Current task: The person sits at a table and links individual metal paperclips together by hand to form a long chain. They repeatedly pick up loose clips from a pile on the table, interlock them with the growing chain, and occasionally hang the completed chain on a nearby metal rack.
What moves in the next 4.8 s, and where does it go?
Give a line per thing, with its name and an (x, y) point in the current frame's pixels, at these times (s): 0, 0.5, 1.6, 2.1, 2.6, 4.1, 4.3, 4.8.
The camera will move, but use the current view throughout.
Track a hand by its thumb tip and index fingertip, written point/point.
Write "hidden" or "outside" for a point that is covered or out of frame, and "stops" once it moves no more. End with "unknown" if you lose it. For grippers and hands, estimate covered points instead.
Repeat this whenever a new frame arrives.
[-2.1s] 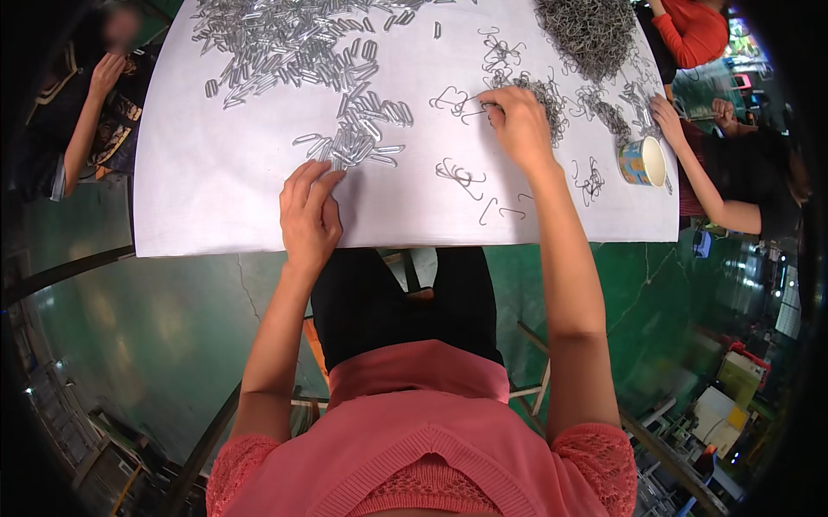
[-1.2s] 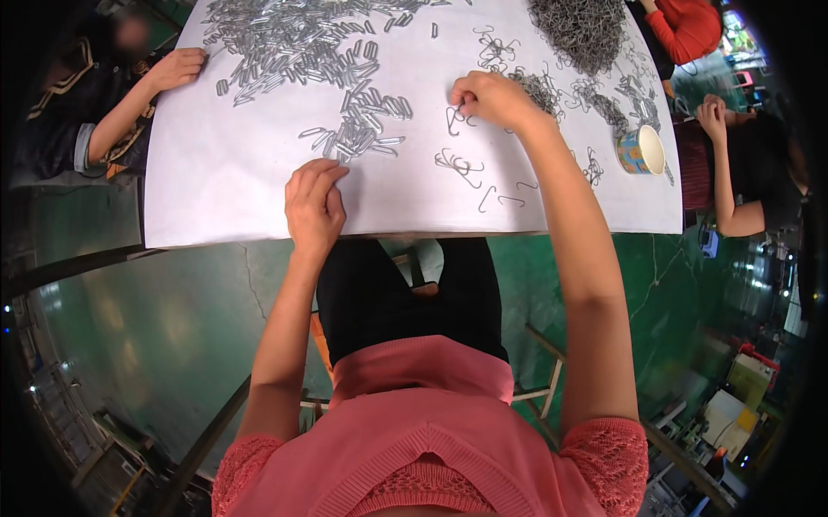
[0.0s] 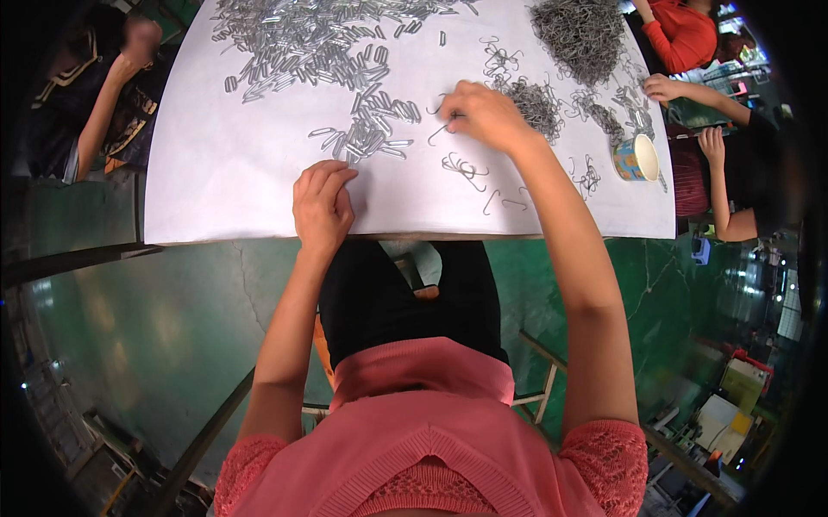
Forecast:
chain of linked metal clips and hooks: hidden hidden hidden (499, 109) (459, 167) (452, 210) (436, 191) (419, 153)
small tangle of wire hooks: (534, 109) (523, 92) (536, 101) stops
right hand: (453, 131)/(446, 117) (547, 82)/(541, 69) (457, 101)/(460, 97) (500, 112)/(502, 109) (469, 176)/(463, 168) (461, 203)/(461, 200) (443, 187)/(445, 183) (426, 160)/(432, 156)

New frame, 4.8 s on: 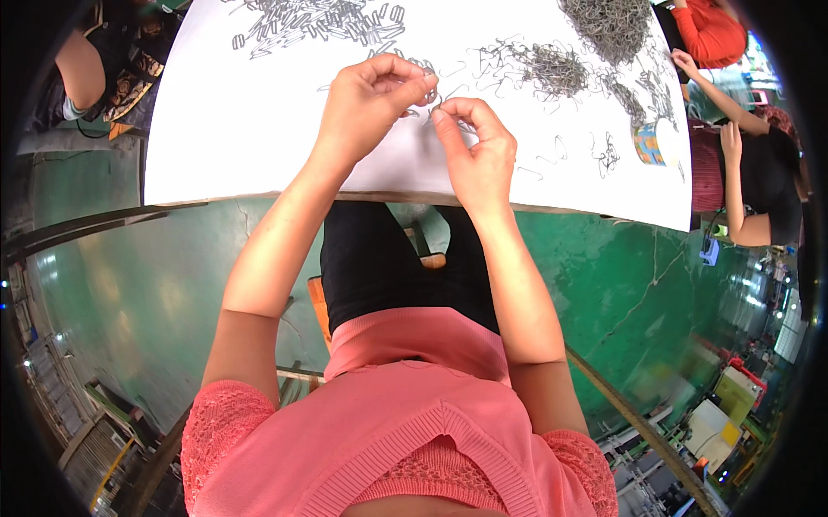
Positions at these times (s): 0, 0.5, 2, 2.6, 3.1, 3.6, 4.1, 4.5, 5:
chain of linked metal clips and hooks: (432, 109) (392, 78) (469, 238) (460, 237) (466, 231) (459, 220) (455, 236) (463, 233) (469, 238)
wire S-hook: hidden (455, 74) (483, 230) hidden hidden hidden hidden hidden hidden
wire S-hook: hidden hidden hidden hidden hidden hidden (562, 114) (477, 246) (476, 240)
left hand: (429, 84)/(425, 82) (390, 78)/(381, 75) (458, 243)/(454, 236) (393, 114)/(396, 103) (461, 218)/(465, 208) (452, 229)/(455, 215) (444, 244)/(449, 236) (453, 241)/(457, 220) (456, 240)/(458, 223)
right hand: (439, 116)/(446, 112) (469, 83)/(466, 76) (483, 238)/(488, 238) (476, 241)/(485, 240) (466, 237)/(474, 236) (558, 132)/(556, 120) (557, 119)/(558, 116) (491, 242)/(501, 224) (494, 234)/(516, 221)

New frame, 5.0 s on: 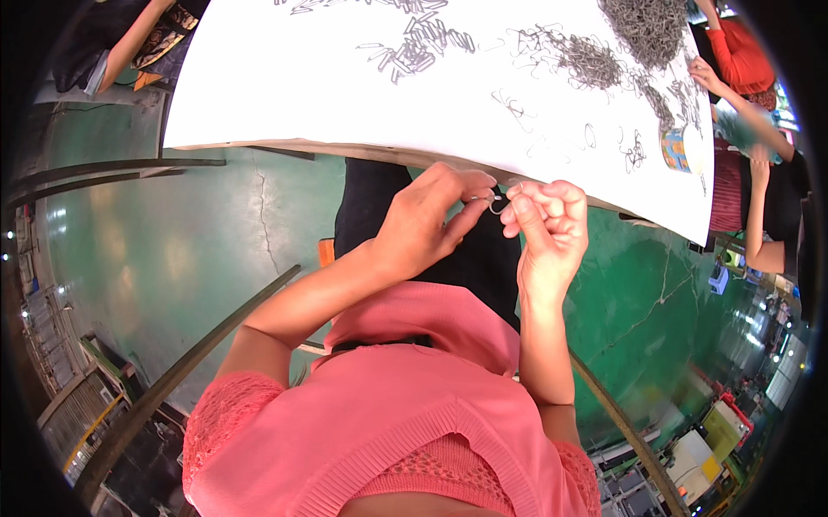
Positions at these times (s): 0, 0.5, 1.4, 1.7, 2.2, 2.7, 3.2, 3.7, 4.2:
wire S-hook: hidden hidden hidden hidden hidden (522, 159) (521, 183) (516, 199) (500, 200)
left hand: (480, 203)/(486, 182) (396, 83)/(401, 67) (488, 187)/(494, 181) (485, 199)/(491, 189) (486, 217)/(493, 199) (479, 202)/(484, 186) (487, 208)/(492, 195) (373, 61)/(373, 56) (484, 152)/(491, 151)
right hand: (521, 199)/(544, 188) (529, 215)/(557, 218) (500, 218)/(526, 219) (506, 206)/(529, 200) (498, 55)/(499, 53) (528, 171)/(535, 156) (531, 190)/(547, 179) (521, 210)/(541, 204) (502, 214)/(523, 209)

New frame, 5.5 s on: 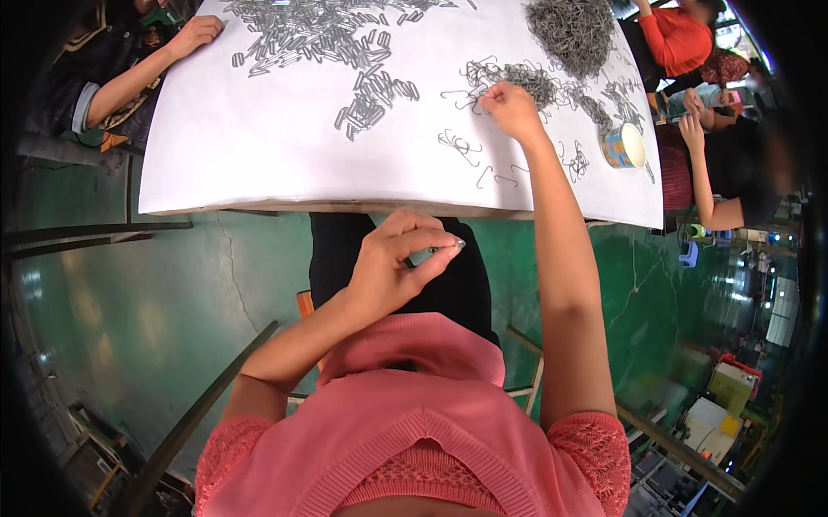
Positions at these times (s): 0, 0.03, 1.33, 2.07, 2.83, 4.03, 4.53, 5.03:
chain of linked metal clips and hooks: (459, 243) (459, 243) (462, 234) (447, 232) (458, 209) (451, 228) (433, 240) (437, 236)
wire S-hook: (481, 98) (483, 102) (475, 223) (473, 226) hidden hidden hidden hidden
left hand: (449, 255)/(452, 240) (449, 254)/(453, 239) (450, 241)/(453, 229) (348, 120)/(348, 111) (447, 219)/(451, 209) (442, 237)/(443, 220) (360, 155)/(363, 138) (340, 113)/(339, 108)
right hand: (480, 101)/(486, 100) (482, 105)/(488, 103) (478, 228)/(500, 219) (472, 240)/(493, 232) (451, 229)/(469, 219) (479, 226)/(492, 208) (468, 240)/(496, 232) (466, 237)/(493, 231)

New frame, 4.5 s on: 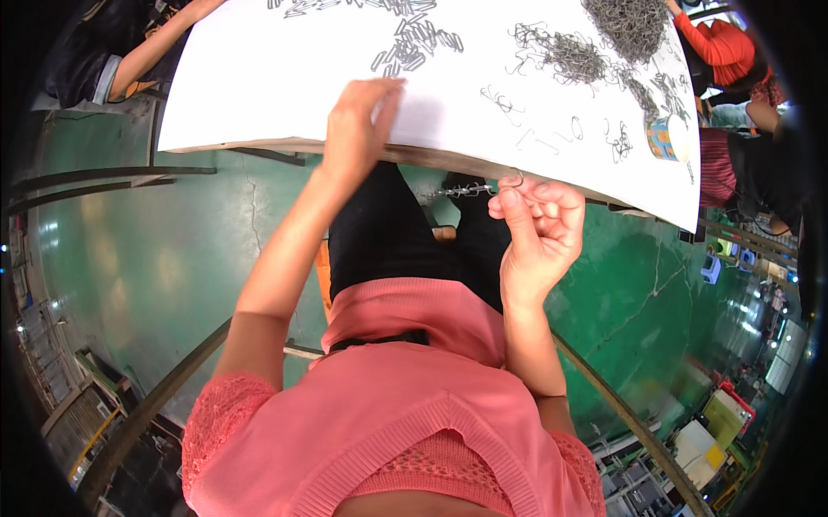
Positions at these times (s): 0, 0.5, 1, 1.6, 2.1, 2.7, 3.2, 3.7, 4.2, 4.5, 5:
chain of linked metal clips and hooks: (467, 190) (471, 187) (476, 170) (490, 167) (487, 173) (502, 175) (487, 184) (489, 180) (490, 168) (498, 158) (498, 165)
wire S-hook: (507, 182) (503, 178) (494, 163) hidden hidden hidden hidden hidden hidden hidden hidden
wire S-hook: hidden hidden hidden hidden (537, 68) (519, 177) (526, 175) (515, 173) hidden hidden hidden
oblong metal clip: hidden hidden hidden hidden hidden hidden hidden (447, 101) (508, 144) hidden hidden
left hand: (395, 98)/(400, 81) (377, 58)/(377, 53) (482, 148)/(483, 142) (477, 179)/(479, 166) (477, 184)/(478, 170) (489, 187)/(494, 172) (396, 86)/(392, 74) (436, 100)/(436, 92) (492, 150)/(496, 140) (485, 167)/(488, 159) (485, 172)/(487, 162)
right hand: (505, 195)/(536, 190) (503, 192)/(532, 189) (495, 174)/(517, 172) (513, 72)/(520, 81) (537, 81)/(541, 80) (526, 175)/(525, 173) (526, 186)/(530, 177) (513, 188)/(516, 178) (500, 171)/(512, 159) (512, 56)/(510, 54) (509, 84)/(512, 81)

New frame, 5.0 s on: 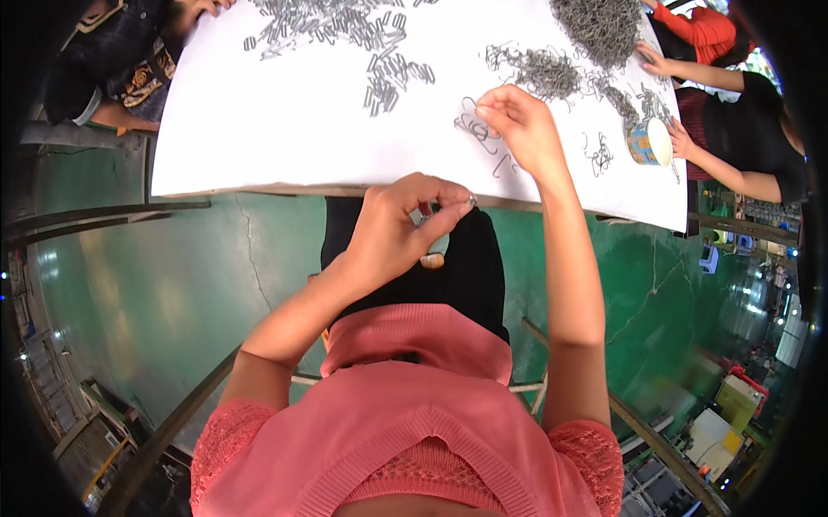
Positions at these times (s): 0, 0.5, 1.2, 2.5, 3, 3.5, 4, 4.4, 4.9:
chain of linked metal clips and hooks: (471, 200) (473, 202) (443, 213) (456, 189) (486, 227) (480, 242) (472, 244) (480, 247) (481, 241)
wire S-hook: (472, 106) (493, 191) (474, 205) hidden hidden hidden hidden hidden hidden
left hand: (459, 208)/(460, 198) (457, 209)/(459, 189) (372, 90)/(370, 86) (441, 202)/(448, 194) (474, 239)/(483, 222) (471, 250)/(480, 234) (464, 251)/(473, 237) (469, 254)/(481, 240) (470, 247)/(479, 234)
right hand: (481, 112)/(484, 108) (494, 202)/(512, 199) (469, 221)/(493, 225) (490, 100)/(501, 82) (470, 102)/(473, 89) (444, 52)/(441, 49) (569, 113)/(568, 111) (521, 82)/(520, 78) (483, 91)/(484, 94)

